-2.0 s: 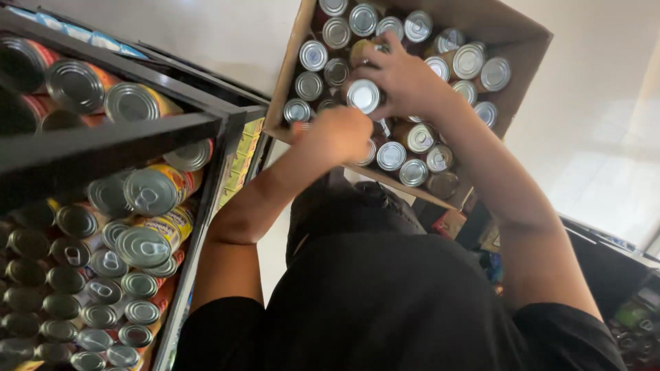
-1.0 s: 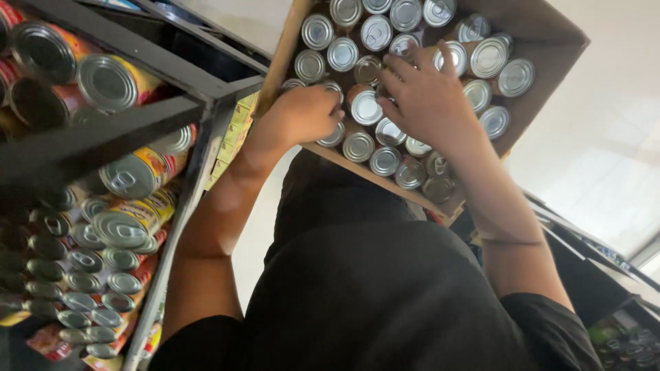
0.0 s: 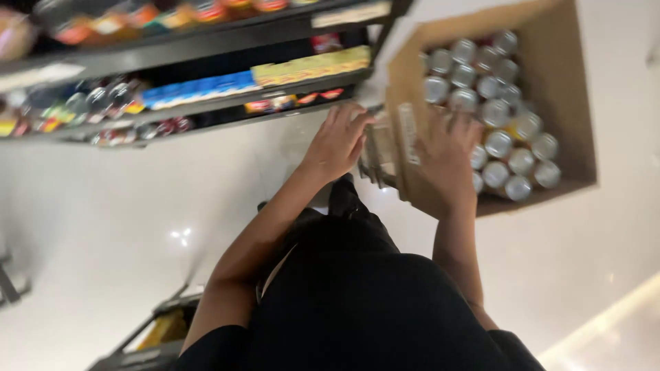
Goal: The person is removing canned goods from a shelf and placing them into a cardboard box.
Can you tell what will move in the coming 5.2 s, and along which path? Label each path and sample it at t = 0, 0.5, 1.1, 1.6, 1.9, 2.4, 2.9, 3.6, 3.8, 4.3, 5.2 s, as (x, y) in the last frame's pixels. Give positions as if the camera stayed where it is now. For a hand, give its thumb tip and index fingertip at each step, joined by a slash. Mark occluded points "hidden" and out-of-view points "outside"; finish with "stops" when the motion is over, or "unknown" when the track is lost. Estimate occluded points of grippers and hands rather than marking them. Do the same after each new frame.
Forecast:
left hand: (360, 139)/(371, 119) (146, 224)/(138, 209) outside outside outside outside outside outside outside outside outside
right hand: (417, 141)/(436, 107) (182, 215)/(161, 195) outside outside outside outside outside outside outside outside outside

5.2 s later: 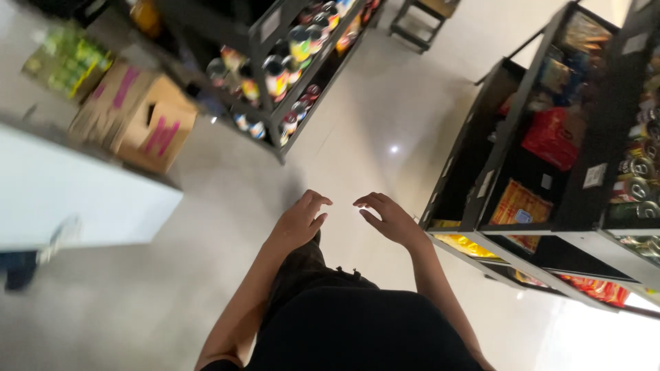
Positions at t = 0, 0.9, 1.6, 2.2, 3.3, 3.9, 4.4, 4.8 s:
left hand: (324, 216)/(329, 204) outside outside outside outside outside outside outside
right hand: (362, 214)/(355, 205) (467, 5)/outside outside outside outside outside outside outside

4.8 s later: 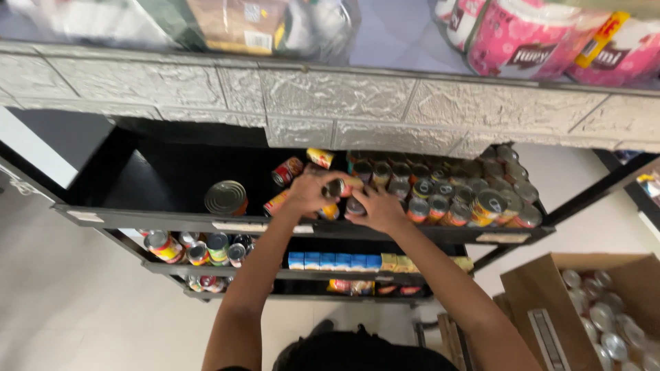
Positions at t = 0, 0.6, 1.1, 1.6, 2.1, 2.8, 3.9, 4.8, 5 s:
teal-label can: hidden (371, 194) (460, 246) outside outside hidden hidden hidden hidden
pale yellow and pink can: (342, 188) (344, 180) (430, 212) (626, 293) outside hidden hidden hidden hidden
left hand: (338, 200)/(346, 176) (332, 198)/(336, 173) (404, 224)/(429, 205) (580, 292)/(633, 288) (633, 288)/outside (602, 315)/(617, 292) outside/(442, 356) (231, 319)/(226, 301) (218, 278)/(217, 260)
right hand: (349, 221)/(353, 192) (372, 200)/(390, 182) (468, 246)/(498, 245) outside outside (616, 311)/(626, 306) (474, 370)/(464, 332) (278, 249)/(267, 246) (277, 218)/(264, 213)

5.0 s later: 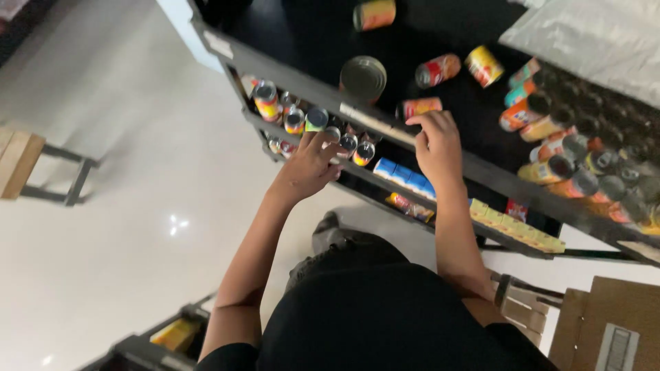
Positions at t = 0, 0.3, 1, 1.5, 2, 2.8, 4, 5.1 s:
large orange can with blue band: (363, 79) (363, 79) (363, 79) (363, 79) (363, 79) (363, 79) (356, 62) (361, 91)
red-label can: (437, 70) (437, 70) (426, 63) (433, 73) (416, 104) (432, 69) (339, 58) (276, 130)
yellow-label can: (484, 66) (484, 66) (484, 66) (484, 66) (476, 55) (496, 78) (375, 87) (358, 140)
pink and yellow can: (420, 107) (408, 104) (406, 96) (406, 96) (405, 91) hidden hidden hidden
yellow-orange can: (374, 14) (374, 14) (379, 13) (331, 58) (342, 45) (342, 45) (307, 21) (296, 81)
left hand: (339, 171)/(345, 152) (343, 77)/(342, 65) (367, 34)/outside (331, 63)/(337, 39) (398, 102)/(425, 69) (439, 90)/(440, 55) (328, 62)/(355, 29) (284, 97)/(291, 67)
right hand: (423, 132)/(413, 121) (409, 108)/(406, 86) (426, 78)/(423, 79) (428, 94)/(442, 64) (471, 65)/(487, 62) (483, 88)/(490, 75) (344, 80)/(377, 55) (355, 113)/(394, 82)

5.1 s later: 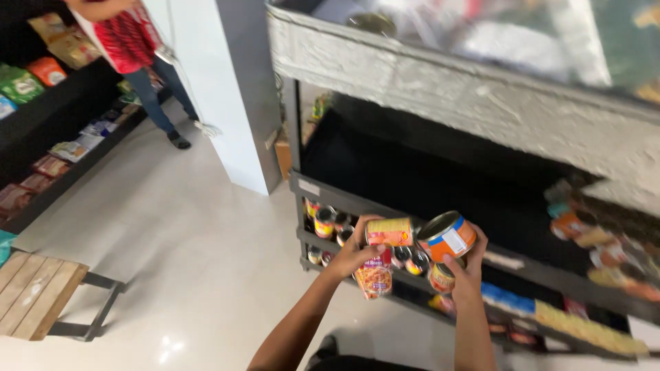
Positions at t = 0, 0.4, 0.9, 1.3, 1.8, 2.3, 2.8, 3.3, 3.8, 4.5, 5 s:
large orange can with blue band: (447, 236) outside outside outside outside outside outside outside outside stops
red-label can: (374, 276) (528, 368) outside outside hidden hidden hidden hidden hidden hidden hidden
yellow-label can: (443, 276) outside outside outside hidden hidden hidden outside outside hidden hidden
yellow-orange can: (390, 232) (560, 330) outside outside outside outside hidden hidden hidden hidden hidden
left hand: (384, 248)/(382, 220) (550, 352)/(551, 314) outside outside outside outside outside outside outside outside outside
right hand: (444, 255)/(471, 225) outside outside outside outside outside outside outside outside outside outside

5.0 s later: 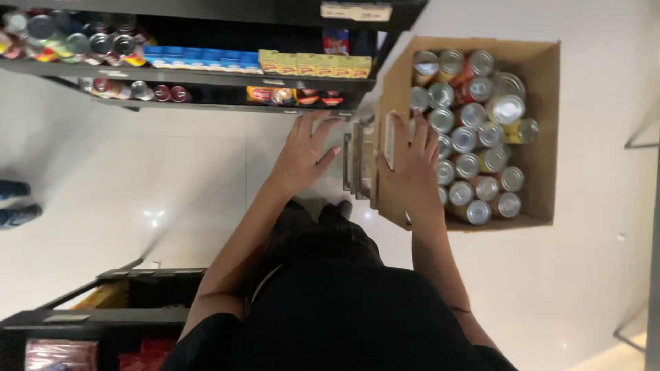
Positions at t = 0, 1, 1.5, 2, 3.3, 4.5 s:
left hand: (335, 150)/(337, 121) outside outside outside outside outside
right hand: (374, 156)/(395, 118) outside outside outside outside outside

